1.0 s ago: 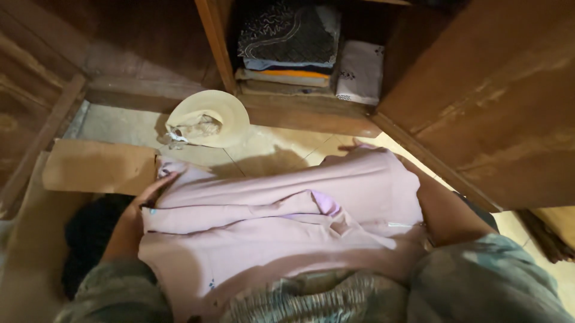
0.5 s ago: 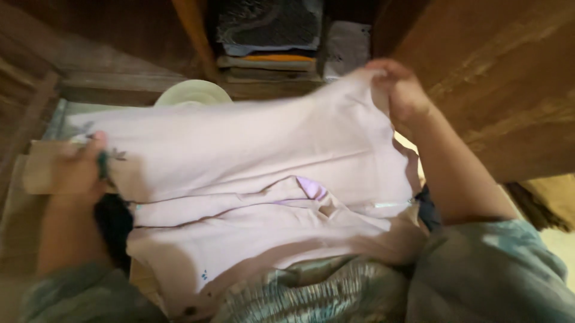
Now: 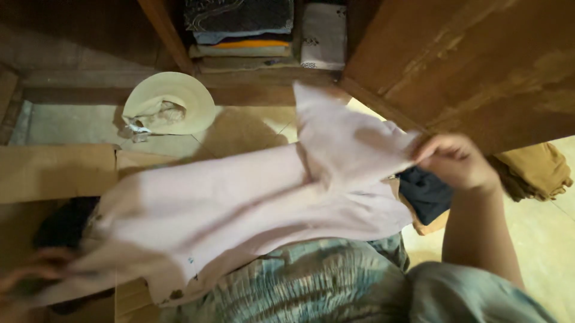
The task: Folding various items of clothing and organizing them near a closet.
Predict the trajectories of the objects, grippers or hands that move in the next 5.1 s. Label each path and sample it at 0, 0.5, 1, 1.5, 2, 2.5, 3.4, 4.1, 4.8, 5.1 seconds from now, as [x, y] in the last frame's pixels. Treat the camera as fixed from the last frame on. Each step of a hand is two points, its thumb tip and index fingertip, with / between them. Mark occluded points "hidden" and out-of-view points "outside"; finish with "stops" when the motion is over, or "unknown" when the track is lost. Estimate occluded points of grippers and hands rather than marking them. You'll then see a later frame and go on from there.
pale pink floral dress: [256, 205] [261, 198] [271, 185] [283, 200] [282, 196] [279, 151] [272, 188] [268, 184] [266, 170] [256, 181]
left hand: [22, 269]/[38, 258] [49, 271]/[64, 254] [257, 201]/[268, 201] [250, 175]/[262, 162] [251, 172]/[262, 164] [220, 167]/[269, 161] [168, 233]/[171, 203] [154, 215]/[109, 207] [95, 222]/[146, 217] [128, 230]/[126, 209]
right hand: [432, 156]/[431, 157] [409, 171]/[404, 171] [285, 140]/[284, 119] [289, 119]/[278, 106] [304, 143]/[294, 131] [286, 213]/[275, 207] [331, 166]/[325, 148] [289, 221]/[280, 208] [271, 225]/[255, 201] [201, 206]/[188, 188]

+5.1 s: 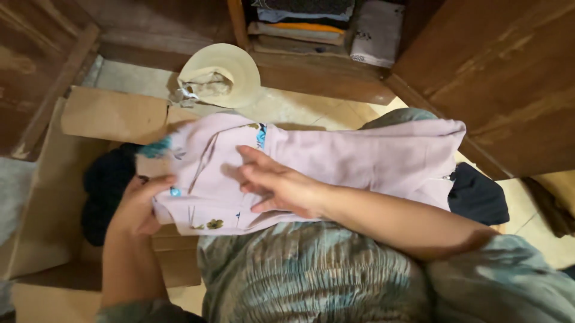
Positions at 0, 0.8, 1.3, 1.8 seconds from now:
pale pink floral dress: [296, 161] [317, 168] [345, 156] [381, 178]
left hand: [175, 180]/[175, 162] [246, 189]/[240, 180] [256, 161]/[261, 139] [355, 168]/[374, 131]
right hand: [248, 170]/[235, 152] [286, 151]/[265, 164] [311, 158]/[300, 143] [382, 156]/[370, 127]

